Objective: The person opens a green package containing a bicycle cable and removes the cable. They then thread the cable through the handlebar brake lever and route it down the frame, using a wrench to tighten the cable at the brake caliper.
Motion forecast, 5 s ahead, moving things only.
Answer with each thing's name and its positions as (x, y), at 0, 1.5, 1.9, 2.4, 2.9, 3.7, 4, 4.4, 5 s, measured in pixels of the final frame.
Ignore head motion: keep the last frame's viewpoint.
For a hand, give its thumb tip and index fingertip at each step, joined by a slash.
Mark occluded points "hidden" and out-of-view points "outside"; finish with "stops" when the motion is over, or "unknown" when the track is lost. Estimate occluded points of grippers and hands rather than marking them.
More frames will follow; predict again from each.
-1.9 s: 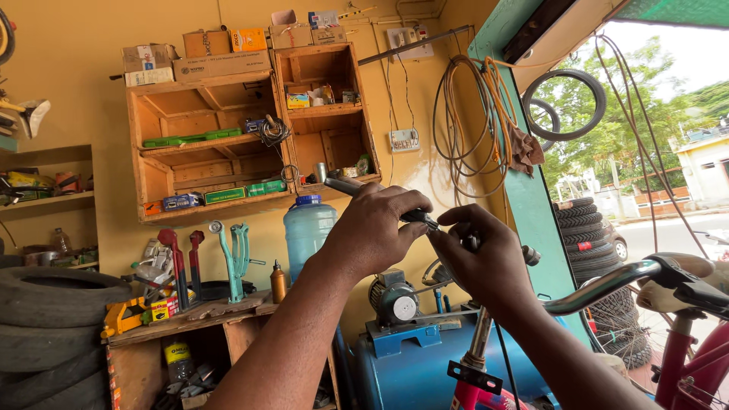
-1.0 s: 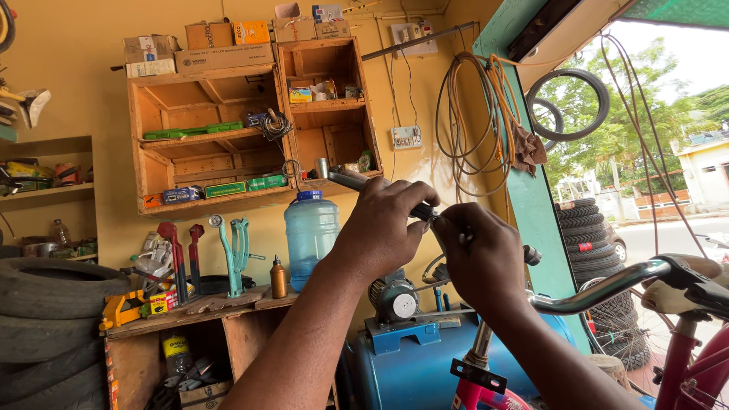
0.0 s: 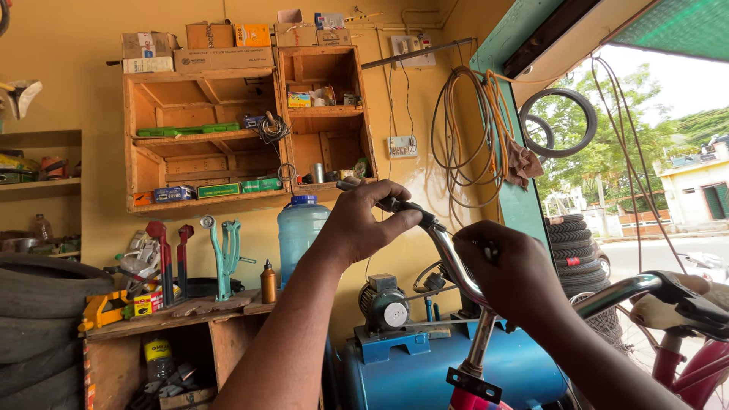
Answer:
thin steel brake cable: (444, 230) (384, 86) (194, 128) (201, 110) (195, 155) (197, 161) (183, 162) (196, 159) (187, 205)
small silver wrench: (490, 253) (483, 131) hidden hidden hidden hidden hidden hidden hidden
left hand: (421, 214)/(411, 201) (349, 145)/(383, 158) (385, 152)/(406, 159) (372, 139)/(400, 149) (340, 129)/(370, 128) (340, 145)/(368, 138) (343, 141)/(357, 119) (337, 148)/(341, 125) (338, 163)/(338, 145)
right hand: (460, 248)/(462, 241) (450, 149)/(453, 144) (298, 129)/(291, 127) (353, 142)/(349, 145) (313, 172)/(304, 171) (348, 182)/(350, 173) (369, 185)/(361, 171) (363, 188)/(354, 181) (353, 196)/(350, 187)

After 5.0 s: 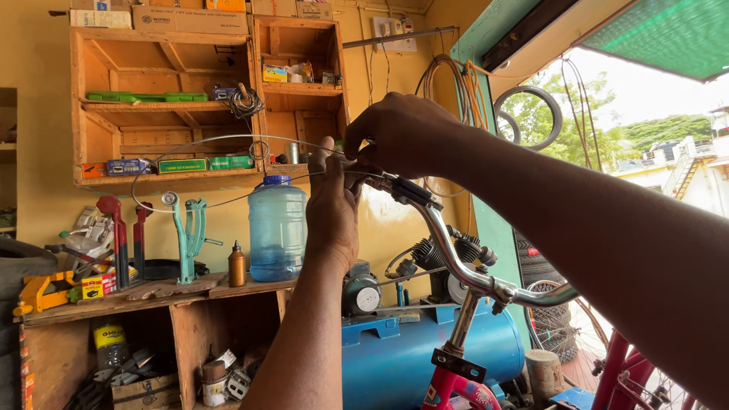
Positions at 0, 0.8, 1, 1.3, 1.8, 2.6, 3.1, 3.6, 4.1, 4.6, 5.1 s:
thin steel brake cable: (154, 162) (178, 164) (172, 160) (171, 166) (178, 177) (171, 165) (167, 179) (175, 182) (298, 179) (304, 178) (354, 174)
left hand: (331, 126)/(328, 110) (333, 131)/(371, 132) (333, 135)/(371, 135) (330, 139)/(370, 138) (330, 141)/(368, 144) (330, 143)/(369, 143) (329, 139)/(369, 143) (326, 141)/(363, 143) (328, 143)/(370, 144) stops
right hand: (343, 164)/(339, 156) (352, 160)/(346, 158) (352, 164)/(349, 161) (352, 165)/(351, 162) (348, 165)/(344, 164) (354, 159)/(349, 159) (348, 162)/(344, 160) (358, 169)/(356, 168) (399, 191)/(391, 181) (451, 214)/(440, 188) (503, 262)/(492, 240)

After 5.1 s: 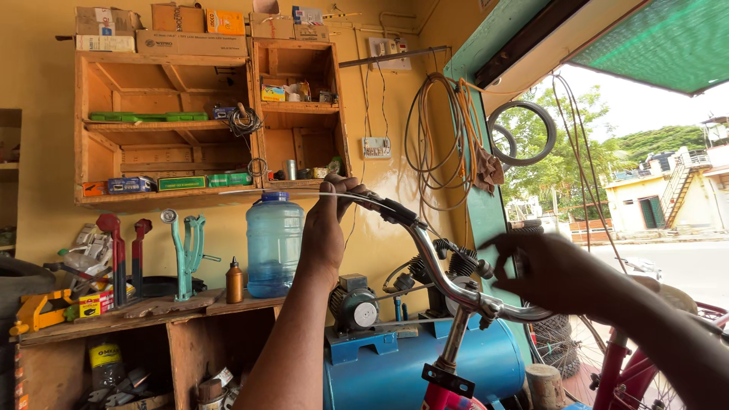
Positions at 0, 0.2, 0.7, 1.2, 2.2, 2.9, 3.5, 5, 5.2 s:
thin steel brake cable: (347, 196) (332, 198) (351, 200) (355, 196) (422, 230) (483, 263) (490, 267) (489, 357) (493, 352)
left hand: (324, 164)/(364, 167) (324, 167)/(362, 170) (323, 164)/(363, 168) (393, 204)/(374, 175) (393, 185)/(373, 188) (379, 185)/(375, 186) (392, 190)/(385, 191) (395, 267)/(407, 232) (400, 215)/(418, 210)
right hand: (490, 279)/(480, 257) (431, 241)/(440, 226) (415, 229)/(421, 225) (425, 239)/(428, 236) (473, 276)/(483, 249) (547, 309)/(539, 295) (541, 312)/(531, 302) (414, 236)/(424, 224) (414, 231)/(418, 225)

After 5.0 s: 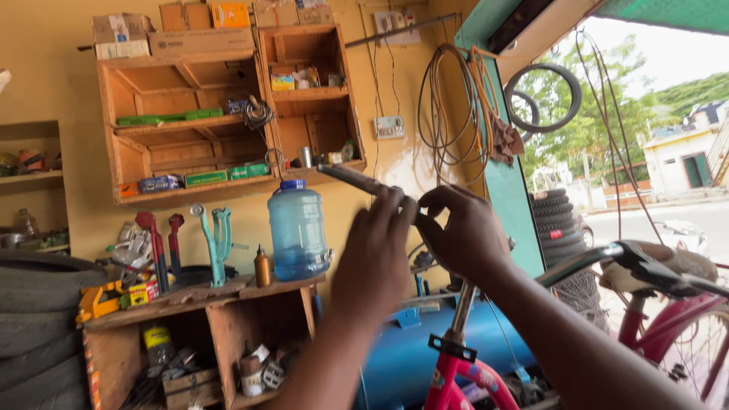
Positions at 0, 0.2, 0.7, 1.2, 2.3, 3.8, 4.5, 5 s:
thin steel brake cable: (497, 325) (500, 321) (486, 317) (505, 305) (489, 373) (489, 373) (502, 367) (486, 369)
pink bicycle: (447, 374) (447, 374) (447, 374) (447, 374) (447, 374) outside stops
left hand: (399, 247)/(409, 213) (401, 197)/(419, 191) (413, 202)/(419, 197) outside outside outside outside outside
right hand: (417, 216)/(426, 204) (417, 211)/(421, 206) (417, 203)/(420, 210) (483, 339)/(489, 332) outside outside outside outside

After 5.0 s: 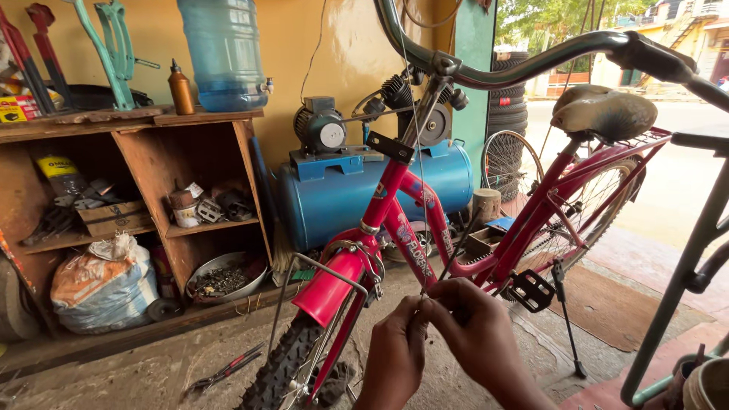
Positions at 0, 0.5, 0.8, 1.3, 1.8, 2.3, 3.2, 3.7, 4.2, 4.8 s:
thin steel brake cable: (423, 194) (534, 133) (541, 146) (544, 131) (538, 146) (540, 144) (533, 126) (479, 116) (466, 53) outside
black cable housing: (447, 268) (425, 309) (411, 305) (403, 327) (403, 332) (404, 331) (409, 328) (425, 281) (440, 205) (507, 129)
small silver wrench: hidden (504, 342) (510, 337) (532, 322) hidden hidden (536, 326) hidden hidden hidden
left hand: (422, 310)/(427, 309) (418, 319)/(422, 314) (401, 327)/(407, 326) (382, 361)/(394, 345) (363, 369)/(382, 352) (363, 370)/(382, 352) (376, 354)/(391, 343) (407, 318)/(413, 295) (443, 216)/(442, 211) (440, 47)/(438, 8)
right hand: (430, 303)/(433, 294) (467, 271)/(462, 267) (486, 257)/(474, 259) (526, 243)/(524, 232) (516, 252)/(515, 237) (522, 250)/(519, 236) (500, 247)/(487, 240) (464, 203)/(463, 199) (447, 147)/(455, 132) (493, 109)/(506, 86)

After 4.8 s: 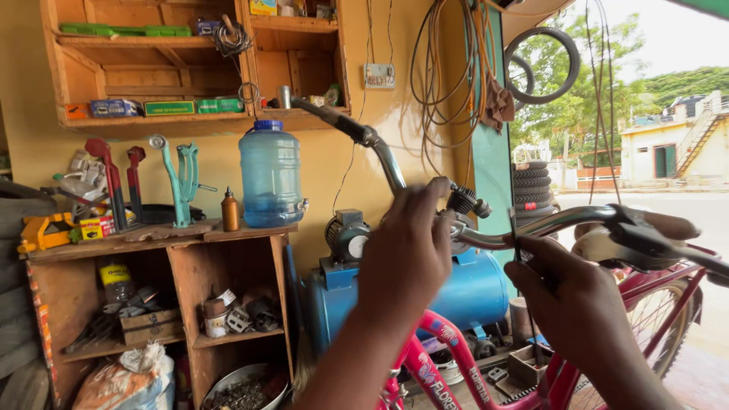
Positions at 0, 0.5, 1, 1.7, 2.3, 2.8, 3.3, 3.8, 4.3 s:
thin steel brake cable: (508, 142) (453, 169) hidden hidden hidden hidden hidden hidden hidden
black cable housing: (524, 285) (518, 217) (406, 167) (395, 165) (402, 187) outside hidden hidden hidden
left hand: (448, 223)/(444, 194) (414, 168)/(435, 150) (367, 138)/(361, 106) (388, 125)/(391, 101) (439, 307)/(439, 272) (402, 341)/(399, 318) outside outside outside
right hand: (507, 267)/(518, 243) (521, 228)/(511, 205) (414, 178)/(409, 163) (398, 180)/(399, 161) (391, 226)/(390, 214) (354, 295)/(360, 260) outside outside/(376, 409) outside

